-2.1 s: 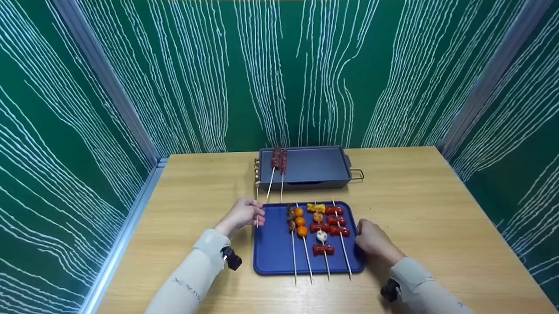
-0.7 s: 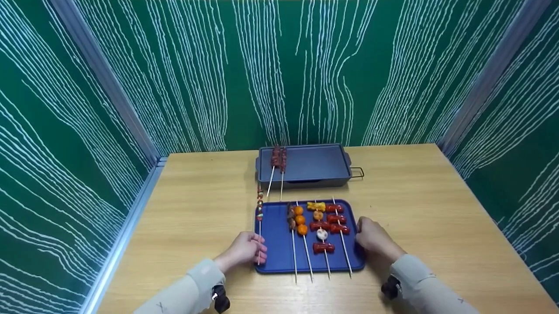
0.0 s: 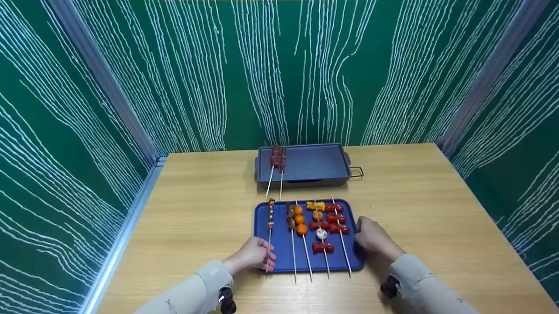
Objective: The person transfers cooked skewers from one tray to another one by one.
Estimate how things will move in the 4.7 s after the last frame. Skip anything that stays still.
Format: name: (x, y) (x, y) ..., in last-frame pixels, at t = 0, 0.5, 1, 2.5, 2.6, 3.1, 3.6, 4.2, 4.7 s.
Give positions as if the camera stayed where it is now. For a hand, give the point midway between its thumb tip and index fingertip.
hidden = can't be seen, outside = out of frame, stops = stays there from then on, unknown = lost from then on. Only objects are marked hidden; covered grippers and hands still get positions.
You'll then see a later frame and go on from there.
skewer with dark meat and white pieces: (271, 227) (279, 230) (284, 230) stops
left hand: (283, 252) (291, 255) (297, 254) (295, 230) (295, 225) (296, 197) (293, 180) (281, 178) (281, 181)

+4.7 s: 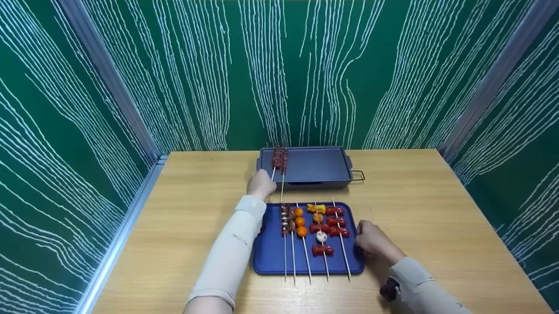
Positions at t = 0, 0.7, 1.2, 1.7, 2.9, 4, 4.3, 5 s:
skewer with chunky red meat: (276, 166) (275, 165) (276, 164) (275, 166) (279, 163) (264, 165) (262, 166) (260, 173)
left hand: (282, 182) (283, 182) (280, 178) (281, 179) (290, 181) (278, 184) (277, 187) (276, 196)

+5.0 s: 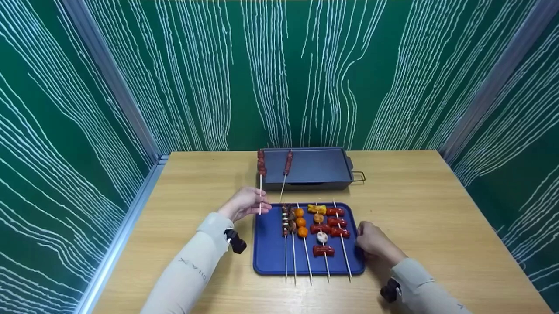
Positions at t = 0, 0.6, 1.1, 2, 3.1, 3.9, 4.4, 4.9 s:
skewer with chunky red meat: (261, 174) (261, 181) (259, 192) (263, 212) (275, 228) stops
left hand: (277, 196) (274, 206) (270, 217) (274, 240) (286, 255) (290, 255) (290, 253) (286, 230)

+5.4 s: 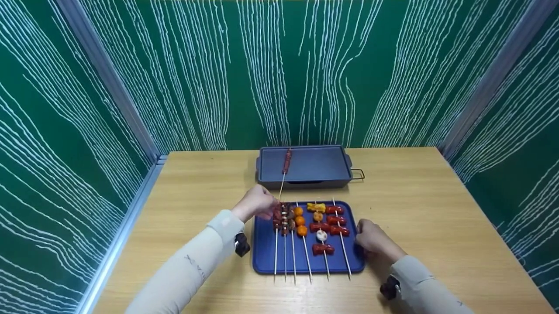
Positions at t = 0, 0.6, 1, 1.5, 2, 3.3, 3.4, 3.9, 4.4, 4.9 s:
left hand: (287, 203) (288, 190) (291, 191) (292, 188) (294, 187) (301, 185) (300, 183) (297, 181) (294, 182) (289, 187)

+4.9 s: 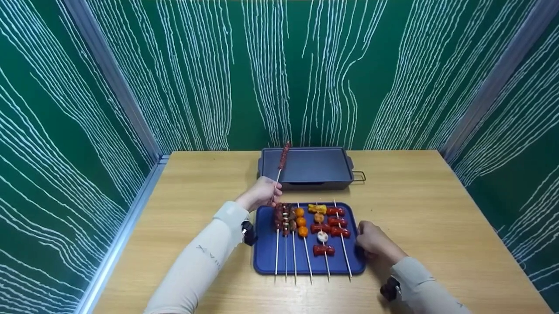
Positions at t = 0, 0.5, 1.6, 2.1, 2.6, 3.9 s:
skewer with thin red meat: (281, 167) (279, 173) (271, 196) (267, 210) (266, 223) (268, 233)
left hand: (290, 188) (288, 196) (280, 221) (276, 235) (277, 249) (279, 257)

